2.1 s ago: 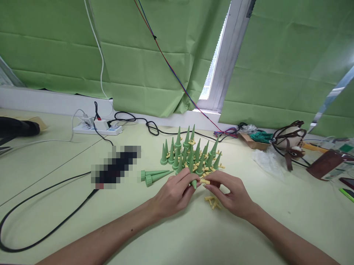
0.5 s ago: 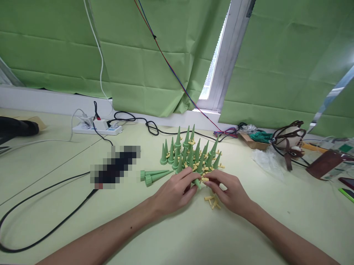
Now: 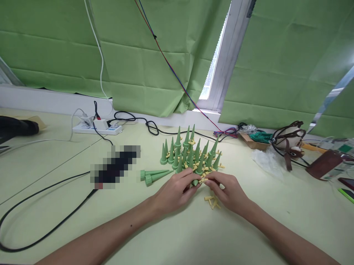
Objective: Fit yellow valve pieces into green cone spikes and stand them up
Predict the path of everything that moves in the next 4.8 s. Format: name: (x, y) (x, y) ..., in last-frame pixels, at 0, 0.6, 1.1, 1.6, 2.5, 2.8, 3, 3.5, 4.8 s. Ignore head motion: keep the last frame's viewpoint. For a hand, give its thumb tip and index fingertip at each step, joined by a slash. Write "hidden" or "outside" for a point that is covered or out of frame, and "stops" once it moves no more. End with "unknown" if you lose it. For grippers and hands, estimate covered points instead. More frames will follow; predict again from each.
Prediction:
right hand: (207, 179)/(206, 185) (208, 179)/(211, 190) (207, 180)/(207, 185) (208, 178)/(210, 188) (207, 180)/(206, 185) (204, 182)/(201, 179) (206, 182)/(203, 181) (204, 181)/(207, 189) (203, 182)/(202, 183)

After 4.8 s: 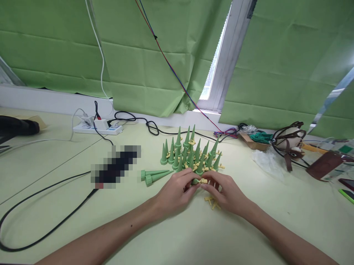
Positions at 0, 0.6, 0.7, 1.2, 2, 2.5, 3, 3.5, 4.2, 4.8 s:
right hand: (203, 183)/(202, 183) (205, 182)/(207, 189) (205, 182)/(207, 190) (205, 183)/(204, 185) (206, 182)/(204, 184) (205, 182)/(205, 187) (206, 182)/(204, 185) (205, 182)/(204, 185) (206, 183)/(203, 185) (206, 184)/(206, 190)

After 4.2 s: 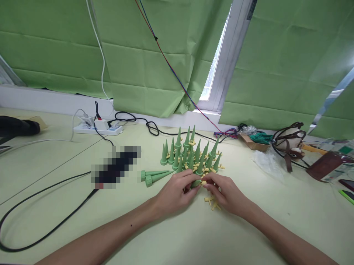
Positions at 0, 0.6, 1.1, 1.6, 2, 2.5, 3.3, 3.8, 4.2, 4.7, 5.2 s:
green cone spike: (196, 183) (196, 184) (196, 184) (194, 175) (180, 147) (163, 152) (166, 154) (166, 156) stops
yellow valve piece: (204, 183) (204, 184) (203, 183) (202, 175) (186, 152) (167, 160) (171, 161) stops
left hand: (198, 186)/(203, 185) (198, 186)/(202, 187) (199, 186)/(203, 186) (197, 178)/(198, 179) (182, 150)/(177, 158) (166, 157)/(156, 164) (170, 159)/(161, 166) (169, 162)/(162, 164) (130, 166)/(127, 161) (131, 164)/(123, 164) (178, 170)/(170, 177)
right hand: (206, 183)/(203, 185) (206, 184)/(206, 190) (205, 183)/(206, 190) (209, 175)/(215, 187) (207, 182)/(213, 193) (205, 186)/(210, 197) (204, 189)/(206, 199) (203, 190)/(205, 200) (203, 191)/(205, 201) (203, 189)/(206, 199) (206, 193)/(213, 194)

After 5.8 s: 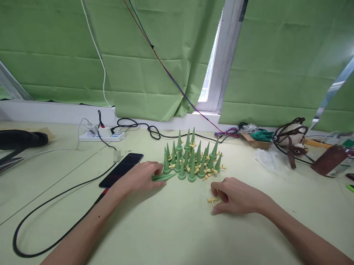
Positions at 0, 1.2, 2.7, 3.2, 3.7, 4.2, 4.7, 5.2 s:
green cone spike: (163, 179) (173, 178) (186, 189) stops
yellow valve piece: (212, 201) (205, 191) (203, 194) (201, 197) (200, 193) stops
left hand: (163, 180)/(157, 178) (171, 182)/(165, 185) (191, 199)/(185, 200) (197, 202)/(193, 203) (190, 194)/(192, 197) (193, 196)/(192, 198) (188, 182)/(182, 172) (191, 191)/(185, 191)
right hand: (214, 213)/(220, 202) (207, 191)/(214, 193) (205, 191)/(205, 197) (204, 193)/(204, 201) (205, 197)/(200, 196) (204, 195)/(201, 197) (205, 192)/(203, 196) (205, 191)/(203, 195)

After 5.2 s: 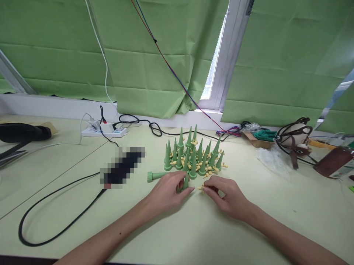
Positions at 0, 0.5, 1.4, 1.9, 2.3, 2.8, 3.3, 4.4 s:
green cone spike: (186, 183) (190, 185) (192, 185) (192, 185) (192, 186) (193, 188) (195, 184) (197, 195)
left hand: (191, 187)/(186, 188) (194, 181)/(191, 189) (196, 182)/(193, 191) (198, 187)/(194, 193) (197, 190)/(198, 189) (196, 192)/(199, 189) (191, 190)/(199, 180) (197, 189)/(191, 196)

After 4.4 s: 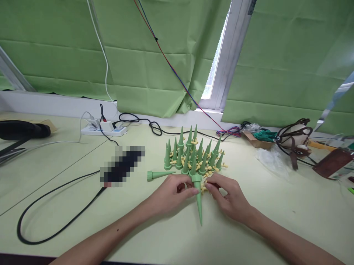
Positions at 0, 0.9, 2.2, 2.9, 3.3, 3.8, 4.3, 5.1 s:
green cone spike: (198, 194) (199, 191) (198, 187) (196, 188) (197, 187) (197, 191) (201, 187) (201, 197)
left hand: (198, 189)/(192, 196) (194, 191)/(196, 191) (201, 187)/(191, 201) (199, 193)/(190, 199) (197, 192)/(191, 196) (196, 194)/(200, 192) (195, 190)/(197, 186) (200, 191)/(191, 197)
right hand: (209, 183)/(207, 190) (207, 185)/(207, 194) (210, 185)/(208, 193) (205, 186)/(205, 195) (204, 184)/(207, 194) (205, 183)/(213, 199) stops

